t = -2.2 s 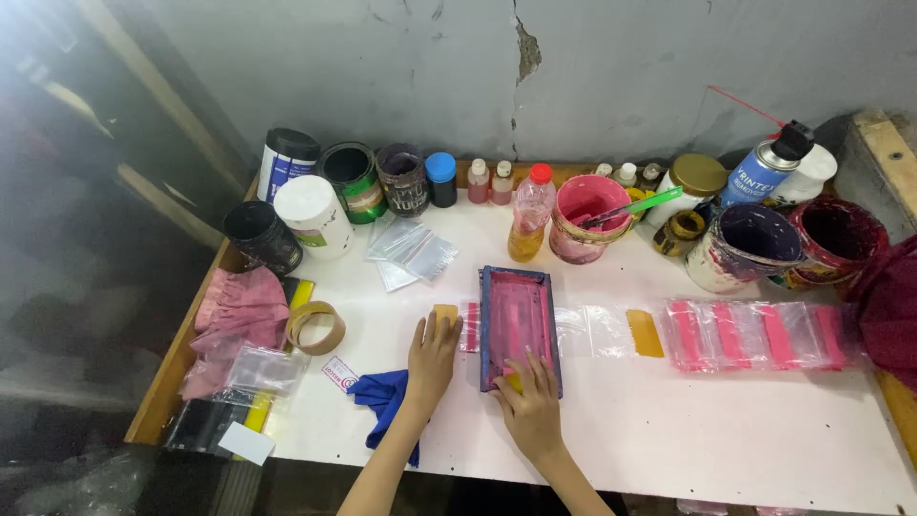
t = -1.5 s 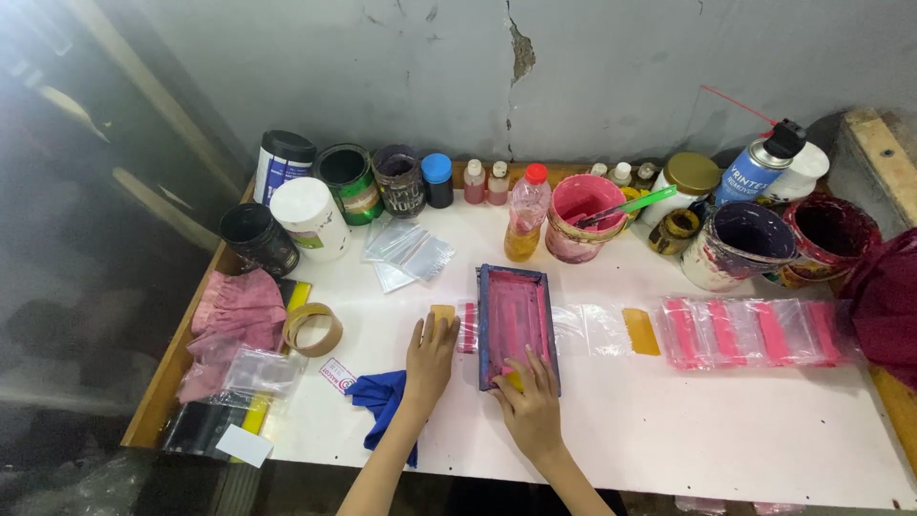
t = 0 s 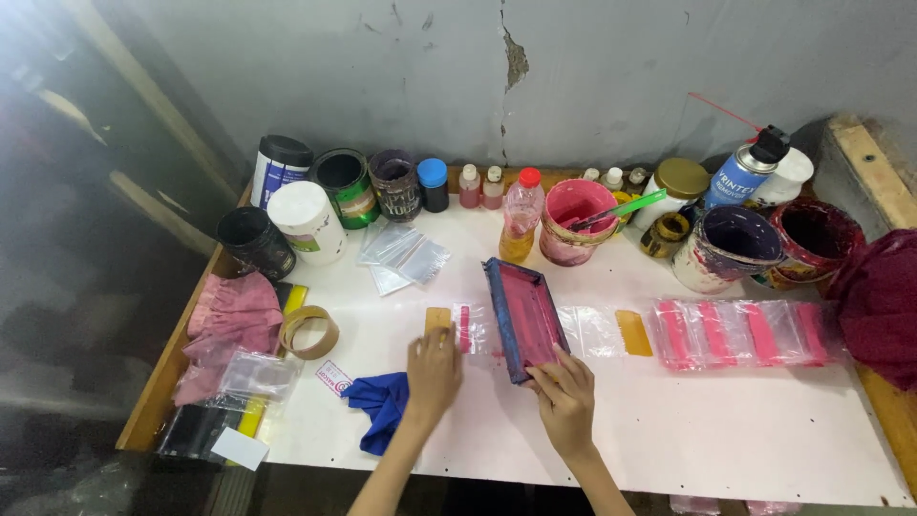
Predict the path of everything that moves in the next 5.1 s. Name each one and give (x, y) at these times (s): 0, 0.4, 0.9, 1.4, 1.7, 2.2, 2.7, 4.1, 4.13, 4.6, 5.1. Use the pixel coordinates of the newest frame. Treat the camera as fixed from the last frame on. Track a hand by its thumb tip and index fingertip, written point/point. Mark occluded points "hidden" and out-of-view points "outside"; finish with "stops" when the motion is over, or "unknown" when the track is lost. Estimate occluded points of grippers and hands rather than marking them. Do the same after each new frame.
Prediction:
blue screen-printing frame with pink mesh and yellow squeegee: (526, 320) (524, 323) (497, 313) (369, 320) (370, 323) (361, 321) stops
blue cloth: (378, 406) (378, 406) (378, 406) (378, 406) (388, 411) (419, 434) (413, 433) (499, 388) (498, 385) (498, 360) (546, 364)
clear plastic bag strip with two pink stripes: (572, 331) (572, 331) (572, 331) (572, 331) (572, 331) (572, 331) (572, 331) (572, 331) (572, 331) (540, 311) (541, 313)
left hand: (454, 347)/(453, 324) (510, 366)/(504, 383) (472, 376)/(465, 367) (333, 371)/(329, 365) (329, 368)/(325, 361) (319, 363)/(314, 361) (302, 345)/(280, 344) (462, 342)/(471, 343) stops
right hand: (528, 379)/(529, 369) (524, 381)/(516, 373) (492, 388)/(477, 380) (384, 453)/(383, 414) (416, 437)/(405, 428) (449, 462)/(443, 452) (402, 492)/(401, 448) (491, 404)/(491, 380) (490, 400)/(489, 376) (500, 377)/(498, 349) (543, 375)/(551, 352)

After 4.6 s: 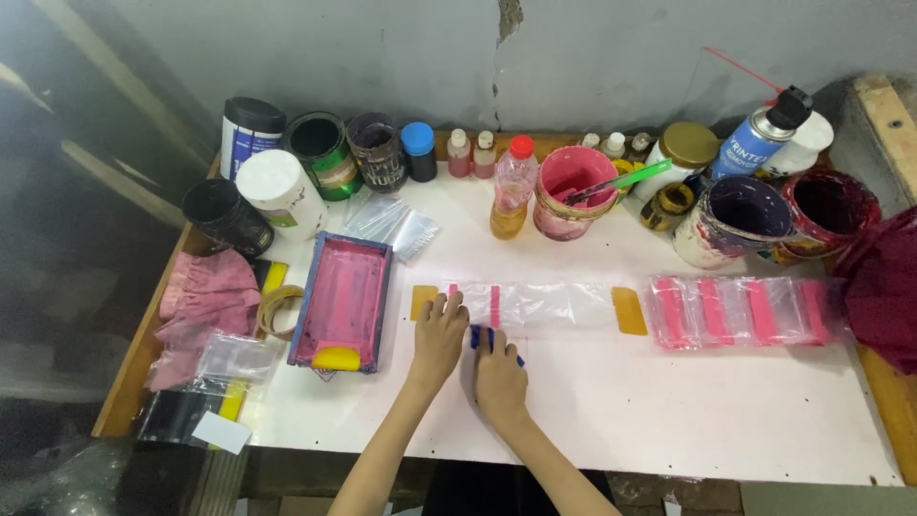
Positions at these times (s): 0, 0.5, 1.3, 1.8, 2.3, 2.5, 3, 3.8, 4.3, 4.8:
blue cloth: (486, 341) (535, 346) (482, 357) (471, 359) (474, 358) (490, 369) (450, 344) (508, 341) (504, 352) (454, 389)
left hand: (448, 322)/(458, 321) (445, 320)/(457, 320) (460, 313)/(457, 317) (466, 312)/(461, 314) (465, 321)/(459, 315) (467, 319)/(461, 312) (465, 308)/(461, 300) (467, 310)/(463, 304) (466, 312)/(461, 306) (440, 308)/(434, 299)
right hand: (488, 359)/(486, 330) (532, 357)/(540, 333) (478, 367)/(477, 348) (467, 372)/(463, 353) (472, 370)/(465, 353) (493, 386)/(489, 371) (444, 362)/(440, 356) (509, 352)/(501, 337) (501, 366)/(494, 347) (455, 404)/(446, 388)

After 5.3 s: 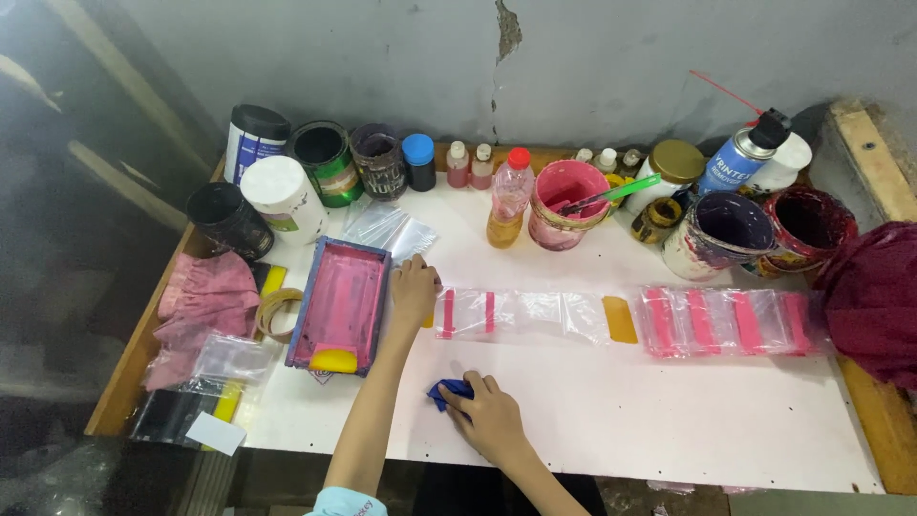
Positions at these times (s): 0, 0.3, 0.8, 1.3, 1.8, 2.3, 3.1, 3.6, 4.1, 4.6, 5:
blue cloth: (450, 391) (451, 392) (454, 390) (549, 325) (527, 329) (525, 310) (527, 319) (523, 315) (520, 325) (532, 281) (536, 292)
left hand: (434, 280)/(433, 280) (434, 280)/(430, 280) (431, 274)/(427, 271) (498, 372)/(511, 341) (513, 376)/(517, 343) (521, 373)/(521, 337) (522, 374)/(521, 338) (521, 372)/(525, 335) (520, 374)/(522, 346) (521, 374)/(522, 337) (520, 374)/(522, 336)
right hand: (448, 406)/(440, 389) (449, 407)/(440, 388) (453, 405)/(443, 386) (557, 338)/(539, 320) (533, 344)/(518, 336) (540, 324)/(518, 316) (541, 326)/(514, 327) (528, 327)/(512, 326) (536, 335)/(514, 342) (527, 291)/(514, 281) (549, 297)/(523, 288)

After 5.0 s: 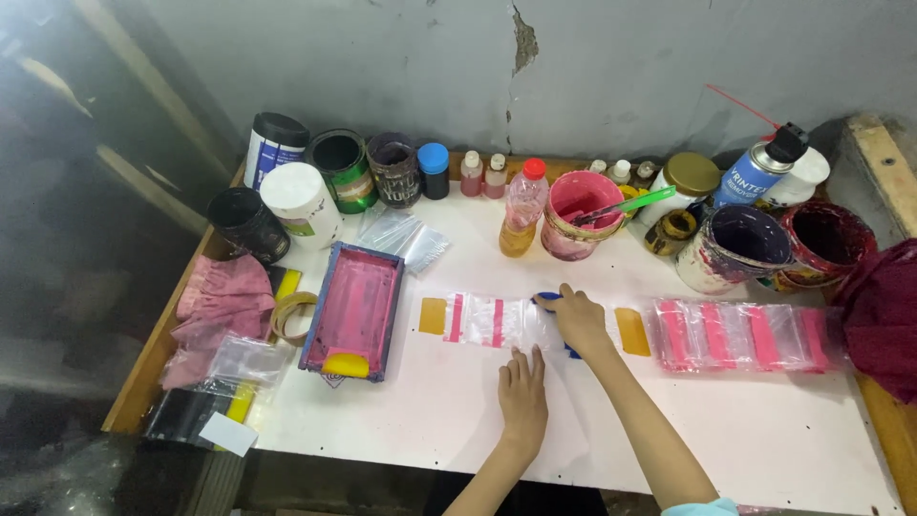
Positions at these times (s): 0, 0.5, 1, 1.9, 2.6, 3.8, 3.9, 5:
blue cloth: (549, 302) (530, 355) (529, 354) (523, 348) (522, 352) (524, 363) stops
left hand: (531, 385)/(534, 347) (497, 305)/(491, 294) (515, 303)/(505, 279) (506, 289)/(503, 266) (501, 284)/(502, 267) (509, 299)/(495, 268) (510, 300)/(495, 268) (504, 290)/(497, 266)
right hand: (562, 307)/(536, 298) (525, 338)/(511, 325) (523, 346)/(512, 333) (529, 355)/(511, 341) (534, 371)/(511, 347) (522, 347)/(515, 336) (522, 346)/(515, 337) (524, 357)/(511, 345)

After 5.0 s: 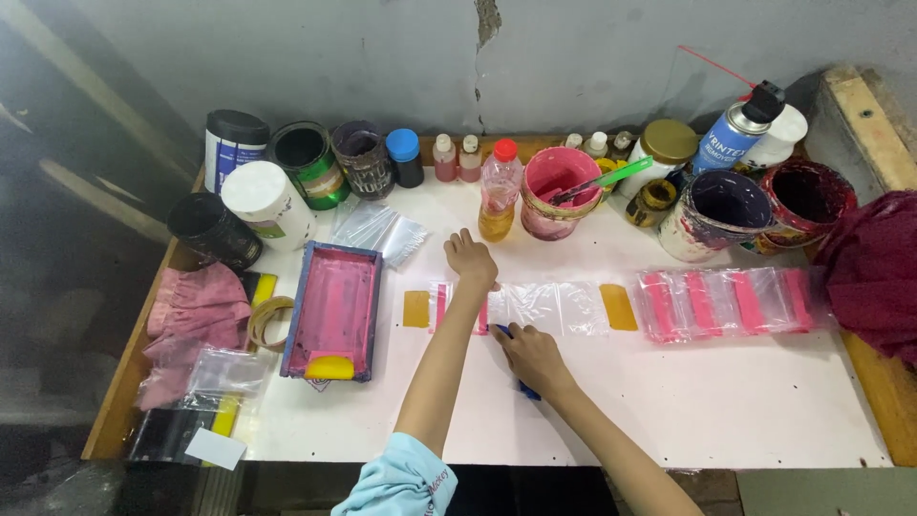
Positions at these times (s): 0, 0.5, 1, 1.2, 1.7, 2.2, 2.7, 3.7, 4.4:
blue cloth: (512, 348) (551, 397) (525, 392) (498, 378) (509, 363) (476, 375) (509, 375) (525, 386) (496, 383)
left hand: (483, 278)/(475, 254) (488, 284)/(478, 258) (444, 316)/(458, 311) (435, 346)/(448, 336) (450, 367)/(449, 363) (458, 372)/(451, 360) (481, 385)/(479, 387) (514, 398)/(508, 392) (482, 378)/(477, 372)
right hand: (509, 344)/(495, 333) (516, 359)/(505, 352) (526, 398)/(516, 373) (495, 391)/(474, 362) (504, 383)/(485, 355) (467, 384)/(456, 390) (525, 363)/(526, 347) (553, 355)/(548, 331) (539, 411)/(525, 362)

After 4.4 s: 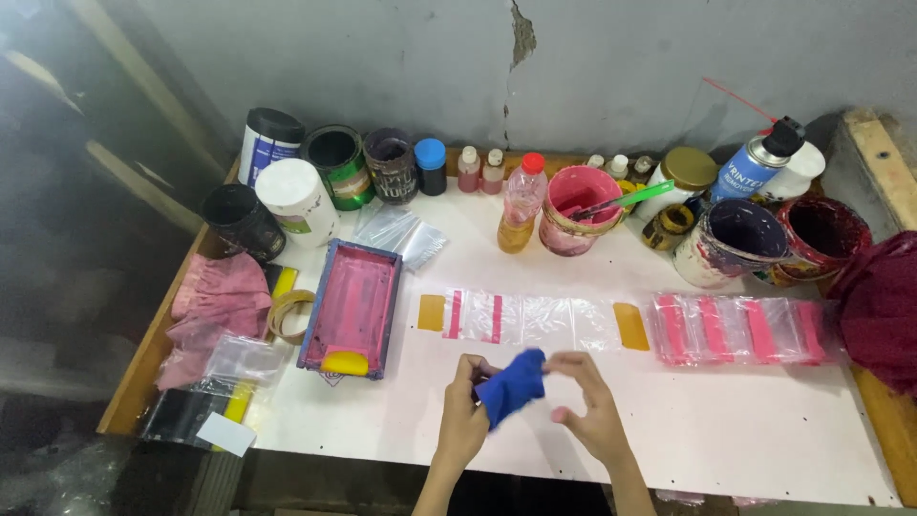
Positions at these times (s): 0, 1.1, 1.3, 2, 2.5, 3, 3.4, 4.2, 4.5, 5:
blue cloth: (512, 387) (512, 405) (505, 423) (512, 406) (514, 417) (498, 389) (519, 348) (485, 308) (483, 307) (484, 298)
left hand: (498, 381)/(494, 375) (495, 370)/(504, 385) (495, 367)/(499, 390) (502, 375)/(492, 359) (514, 395)/(517, 390) (490, 376)/(493, 368) (482, 373)/(489, 361) (517, 367)/(483, 335) (515, 371)/(484, 335) (517, 374)/(484, 336)
right hand: (555, 417)/(542, 368) (506, 412)/(521, 411) (525, 405)/(514, 417) (523, 397)/(520, 399) (530, 399)/(511, 358) (495, 400)/(501, 371) (543, 358)/(510, 334) (499, 299)/(480, 316) (495, 301)/(480, 316) (488, 299)/(491, 303)

